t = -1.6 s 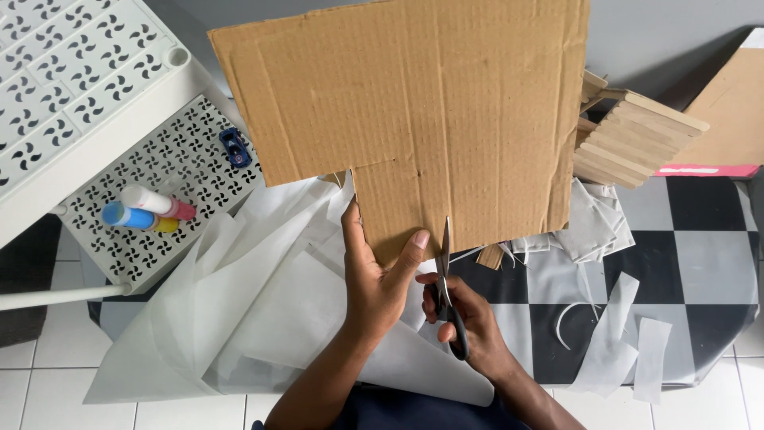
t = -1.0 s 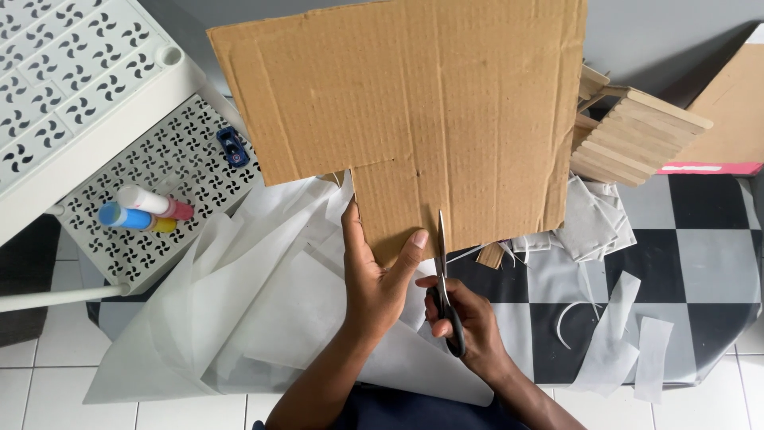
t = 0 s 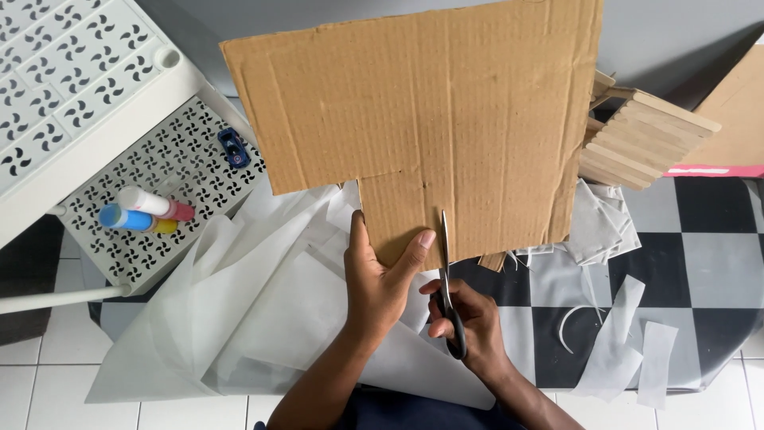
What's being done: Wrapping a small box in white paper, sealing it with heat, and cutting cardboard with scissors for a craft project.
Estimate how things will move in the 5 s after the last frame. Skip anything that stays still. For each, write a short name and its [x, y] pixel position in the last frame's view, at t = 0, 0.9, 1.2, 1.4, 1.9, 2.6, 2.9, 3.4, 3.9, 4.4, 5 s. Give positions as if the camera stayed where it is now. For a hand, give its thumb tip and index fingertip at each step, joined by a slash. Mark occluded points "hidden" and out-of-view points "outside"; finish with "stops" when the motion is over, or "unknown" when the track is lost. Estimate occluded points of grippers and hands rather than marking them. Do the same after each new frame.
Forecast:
large brown cardboard sheet: [427, 131] [424, 135] [434, 146] [430, 147] [437, 154] [433, 163] [427, 170] [424, 168] [430, 176] [437, 182] [435, 184]
black-handled scissors: [446, 288] [447, 282] [450, 280] [449, 279] [452, 279] [454, 276] [452, 279] [454, 281] [456, 281] stops
left hand: [427, 233]/[391, 238] [427, 238]/[397, 228] [433, 247]/[403, 234] [430, 247]/[402, 233] [435, 253]/[407, 241] [391, 218]/[381, 250] [387, 209]/[365, 253] [385, 210]/[365, 254] [390, 216]/[368, 258] [393, 221]/[373, 263] [410, 220]/[411, 238]
right hand: [434, 329]/[426, 296] [435, 324]/[426, 294] [436, 322]/[427, 292] [435, 323]/[427, 292] [436, 319]/[436, 298] [444, 319]/[457, 315] [441, 321]/[457, 317] [446, 324]/[460, 316] [444, 325]/[462, 324] [443, 320]/[469, 329] [440, 319]/[461, 330]

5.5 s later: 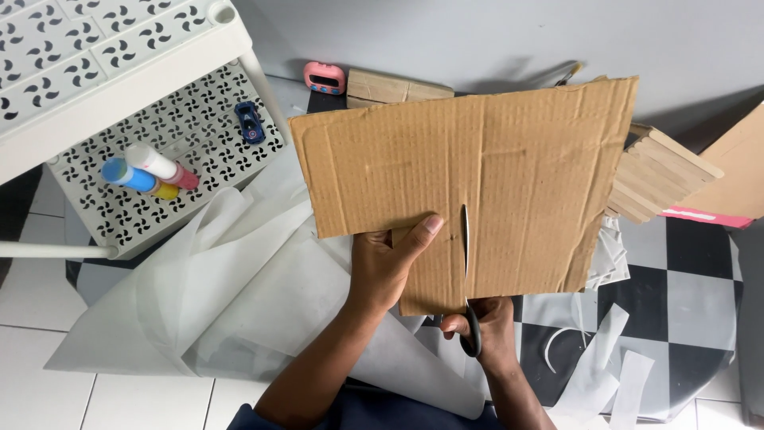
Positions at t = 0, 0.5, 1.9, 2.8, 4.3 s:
large brown cardboard sheet: [466, 191] [467, 194] [429, 148] [475, 168] [498, 202]
black-handled scissors: [467, 285] [469, 286] [500, 343] [512, 293] [437, 316]
left hand: [435, 220]/[436, 225] [435, 222]/[435, 235] [401, 201]/[399, 216] [383, 211]/[385, 202] [392, 238]/[404, 257]
right hand: [445, 325]/[454, 333] [448, 325]/[460, 320] [492, 390]/[474, 333] [485, 329]/[515, 282] [436, 363]/[447, 328]

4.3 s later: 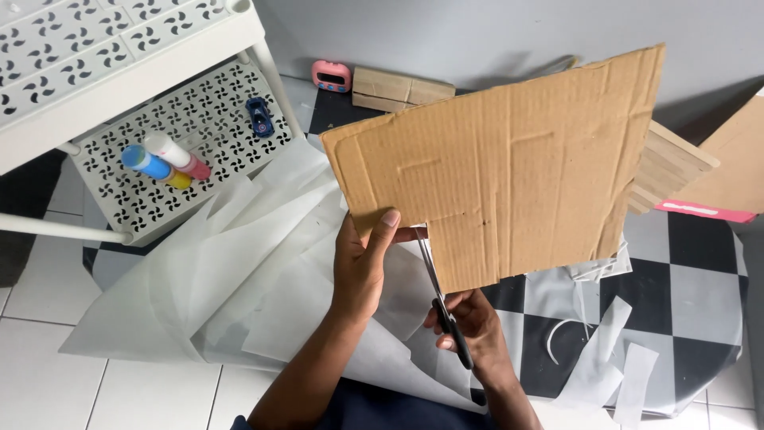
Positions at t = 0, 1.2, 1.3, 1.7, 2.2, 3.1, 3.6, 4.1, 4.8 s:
large brown cardboard sheet: [495, 177] [534, 211] [536, 212] [526, 209] [466, 126] [464, 205] [422, 133] [447, 119] [447, 136]
black-handled scissors: [439, 299] [453, 289] [454, 289] [452, 293] [531, 293] [578, 257] [485, 299] [461, 275] [455, 265]
left hand: [394, 212]/[406, 232] [414, 238]/[425, 218] [416, 239]/[425, 219] [414, 237]/[423, 219] [381, 214]/[373, 181] [389, 305]/[401, 257] [384, 222]/[371, 230] [404, 211]/[398, 218] [401, 231]/[391, 237]
right hand: [438, 343]/[449, 312] [449, 333]/[443, 278] [452, 336]/[442, 279] [453, 343]/[433, 286] [506, 352]/[503, 283] [523, 291]/[549, 257] [463, 345]/[461, 286] [464, 310]/[435, 289] [452, 294]/[422, 251]

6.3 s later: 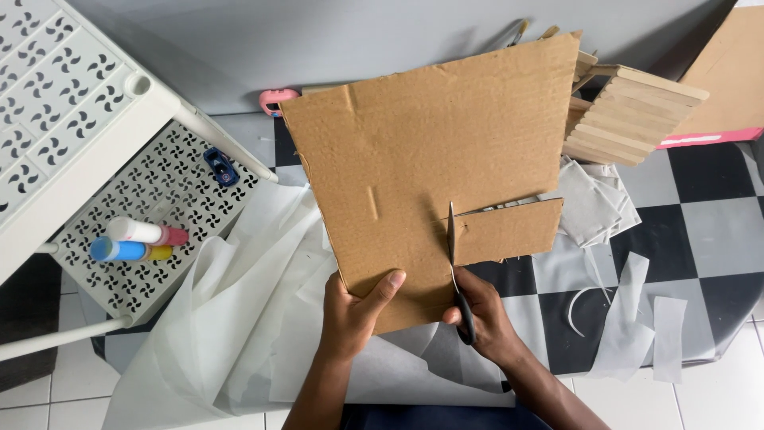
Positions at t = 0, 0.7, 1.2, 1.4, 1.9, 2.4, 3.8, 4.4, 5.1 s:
large brown cardboard sheet: [424, 171] [415, 173] [373, 152] [343, 160] [367, 197] [377, 239] [353, 191] [345, 186] [373, 209]
black-handled scissors: [454, 272] [448, 269] [446, 281] [503, 279] [520, 288] [526, 355] [500, 270] [513, 303] [513, 303]
small cardboard piece with red printed back: hidden [493, 225] [435, 242] [435, 242] [435, 242] [435, 242] [435, 242] [445, 245] [475, 228]
left hand: [398, 273]/[392, 276] [394, 273]/[389, 278] [369, 265]/[363, 259] [327, 272]/[309, 227] [325, 292]/[312, 265] [340, 358]/[321, 322] [352, 270]/[328, 225] [335, 277]/[291, 216] [334, 317]/[315, 255]
right hand: [452, 315]/[432, 282] [445, 313]/[428, 287] [451, 327]/[425, 262] [490, 310]/[495, 238] [505, 300]/[531, 267] [490, 344]/[516, 299] [486, 287]/[479, 253] [483, 248]/[466, 238] [505, 228]/[500, 234]

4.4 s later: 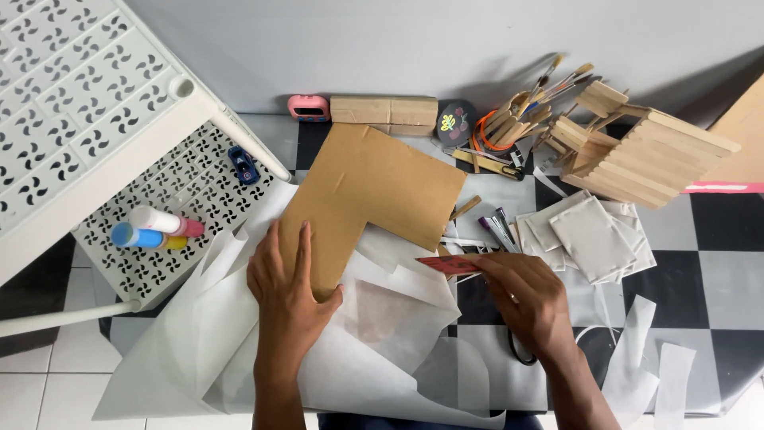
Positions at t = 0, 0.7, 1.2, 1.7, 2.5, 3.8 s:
large brown cardboard sheet: [361, 197] [387, 224] [607, 184] [519, 223] [457, 230] [457, 230]
small cardboard piece with red printed back: [454, 264] [485, 250] [679, 253] [581, 271] [547, 279] [707, 221]
large white wrapping sheet: [298, 334] [298, 334] [298, 334] [298, 311] [310, 319] [337, 325]
left hand: [341, 285]/[305, 222] [337, 328]/[326, 265] [392, 292]/[421, 244] [261, 260]/[237, 257] [417, 272]/[408, 220] [315, 361]/[293, 330]
right hand: [493, 275]/[477, 262] [517, 256]/[512, 262] [715, 277]/[710, 277] [615, 283]/[618, 281] [578, 283]/[566, 292] [729, 256]/[716, 254]

